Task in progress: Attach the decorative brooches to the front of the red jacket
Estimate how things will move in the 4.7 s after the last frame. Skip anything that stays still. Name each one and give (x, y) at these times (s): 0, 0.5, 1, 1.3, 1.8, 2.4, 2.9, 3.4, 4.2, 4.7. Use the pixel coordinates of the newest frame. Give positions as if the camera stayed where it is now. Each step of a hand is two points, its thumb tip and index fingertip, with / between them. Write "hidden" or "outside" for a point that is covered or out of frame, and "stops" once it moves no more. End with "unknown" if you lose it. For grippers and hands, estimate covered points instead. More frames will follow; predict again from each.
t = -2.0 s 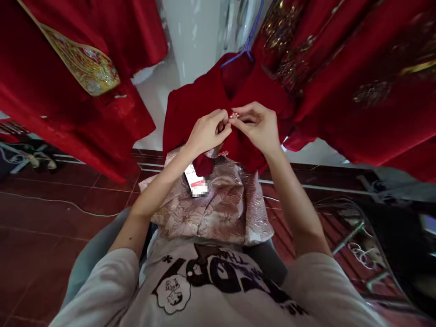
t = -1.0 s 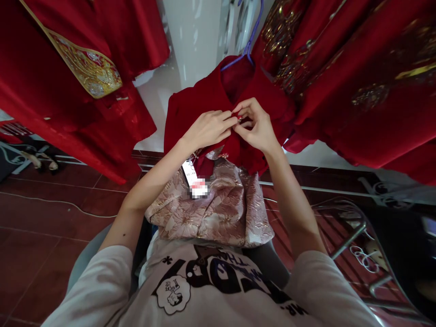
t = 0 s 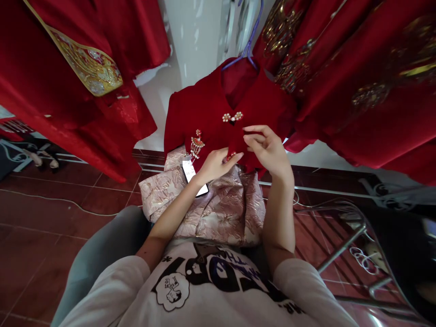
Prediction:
left hand: (245, 157)/(235, 164) (218, 135)/(218, 148) (210, 143)/(205, 126) (203, 142)/(202, 132) (199, 135)/(200, 132) (203, 136)/(204, 133) (202, 141)/(204, 137) (204, 139)/(201, 139) (205, 153)/(200, 143) (197, 151)/(198, 142)
right hand: (243, 138)/(244, 131) (212, 153)/(226, 140) (215, 149)/(225, 144) (216, 149)/(225, 144) (213, 147)/(221, 143) (209, 138)/(209, 136) (209, 137)/(208, 136) (208, 143)/(209, 141) (220, 155)/(220, 154) (221, 153)/(225, 143)

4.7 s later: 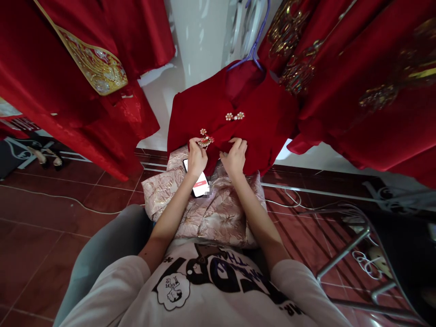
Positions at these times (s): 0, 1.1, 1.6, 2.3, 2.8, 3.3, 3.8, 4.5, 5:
left hand: (200, 151)/(201, 142) (239, 161)/(231, 160) (240, 159)/(231, 161) (228, 147)/(220, 151) (215, 143)/(214, 137) (212, 150)/(208, 138) (207, 151)/(199, 139) (205, 148)/(192, 143) (208, 150)/(208, 144)
right hand: (224, 153)/(228, 143) (228, 148)/(233, 144) (230, 144)/(233, 142) (226, 156)/(230, 151) stops

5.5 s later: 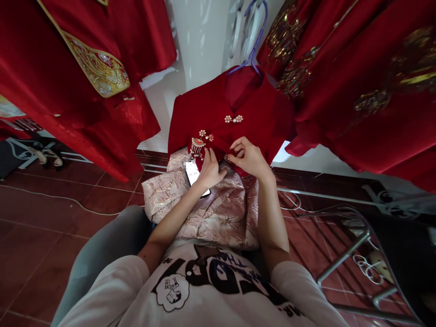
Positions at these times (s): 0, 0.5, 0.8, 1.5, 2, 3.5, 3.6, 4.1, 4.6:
left hand: (226, 171)/(214, 148) (218, 161)/(202, 141) (212, 154)/(199, 138) (205, 145)/(199, 136) (222, 164)/(206, 143) (210, 156)/(213, 155) (210, 155)/(212, 153) (213, 159)/(214, 156) (221, 155)/(215, 154)
right hand: (229, 157)/(232, 150) (228, 157)/(232, 150) (229, 157)/(232, 150) (229, 157)/(233, 151) (229, 157)/(233, 151) (217, 157)/(224, 151) (215, 155)/(224, 149) stops

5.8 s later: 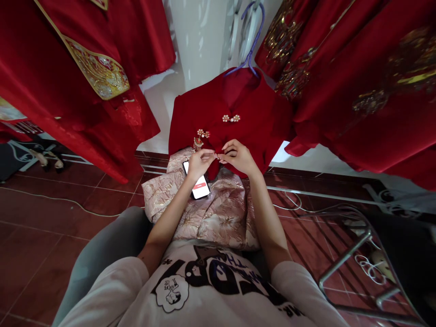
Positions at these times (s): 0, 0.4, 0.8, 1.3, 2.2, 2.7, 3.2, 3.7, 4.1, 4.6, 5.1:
left hand: (215, 156)/(215, 153) (215, 158)/(216, 155) (214, 159)/(216, 157) (215, 161)/(216, 157) (209, 159)/(210, 152) (214, 165)/(214, 165) (222, 162)/(216, 161) (226, 156)/(218, 154) (209, 127)/(215, 133) (204, 132)/(210, 132) (205, 137)/(210, 135)
right hand: (216, 156)/(225, 150) (216, 156)/(225, 150) (216, 156)/(224, 151) (216, 160)/(222, 152) (218, 159)/(222, 150) (217, 166)/(224, 154) (221, 162)/(223, 153) (223, 163)/(226, 153) stops

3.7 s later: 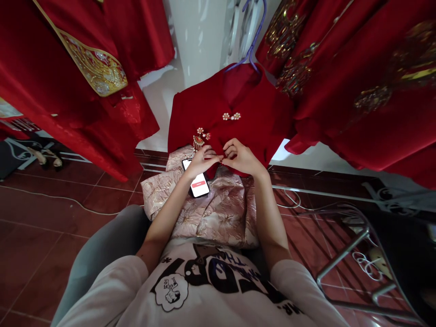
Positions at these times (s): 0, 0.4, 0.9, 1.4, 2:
left hand: (226, 154)/(217, 152) (208, 125)/(214, 131) (204, 130)/(210, 129) (204, 135)/(210, 133) (235, 127)/(239, 120)
right hand: (222, 162)/(225, 151) (225, 163)/(227, 154) (224, 164)/(227, 154) (224, 165)/(227, 154) (228, 168)/(230, 161)

